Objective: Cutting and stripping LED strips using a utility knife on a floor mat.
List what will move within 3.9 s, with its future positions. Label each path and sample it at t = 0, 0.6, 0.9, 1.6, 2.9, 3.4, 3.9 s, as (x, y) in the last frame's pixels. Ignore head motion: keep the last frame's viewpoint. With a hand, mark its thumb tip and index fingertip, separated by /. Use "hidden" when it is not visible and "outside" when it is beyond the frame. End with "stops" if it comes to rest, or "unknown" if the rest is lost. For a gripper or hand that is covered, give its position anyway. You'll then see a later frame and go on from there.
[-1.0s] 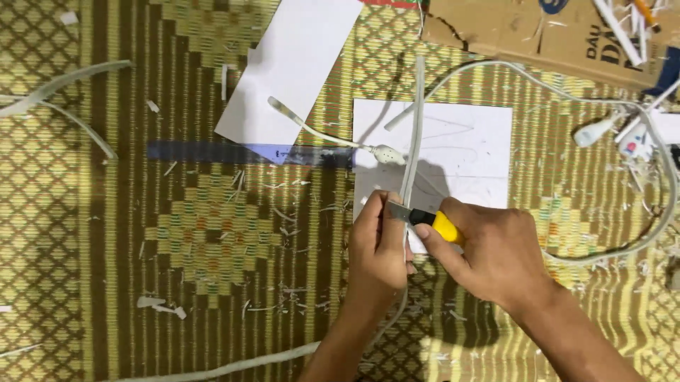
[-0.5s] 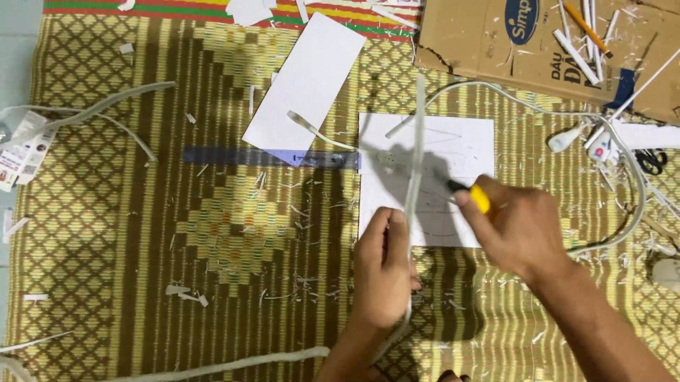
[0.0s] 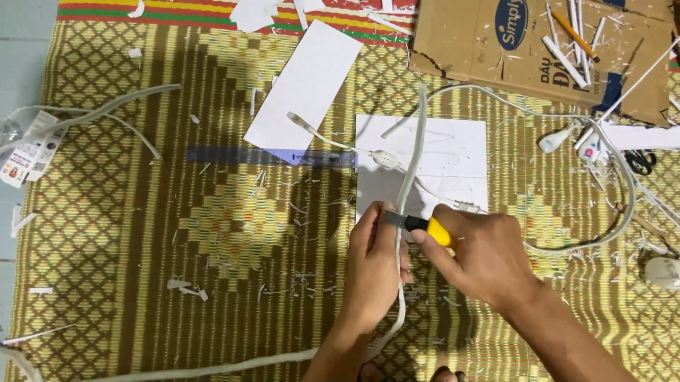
yellow and black utility knife: (435, 230) (432, 233) (431, 233) (440, 224) hidden hidden outside
long white LED strip: (398, 253) (395, 256) (394, 258) (399, 258) (291, 260) (300, 255) (324, 261)
left hand: (389, 211)/(408, 221) (386, 213)/(407, 218) (383, 210)/(403, 226) (391, 219)/(411, 224) (275, 224)/(299, 233) (283, 220)/(308, 227) (311, 224)/(336, 229)

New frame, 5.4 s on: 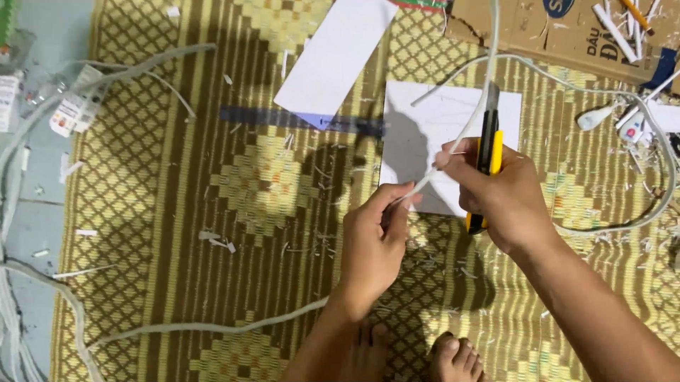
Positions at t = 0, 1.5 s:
yellow and black utility knife: (488, 157) (436, 194)
long white LED strip: (416, 189) (397, 205)
left hand: (412, 211)/(416, 190) (393, 171)/(402, 179)
right hand: (448, 161)/(453, 160) (422, 194)/(437, 197)

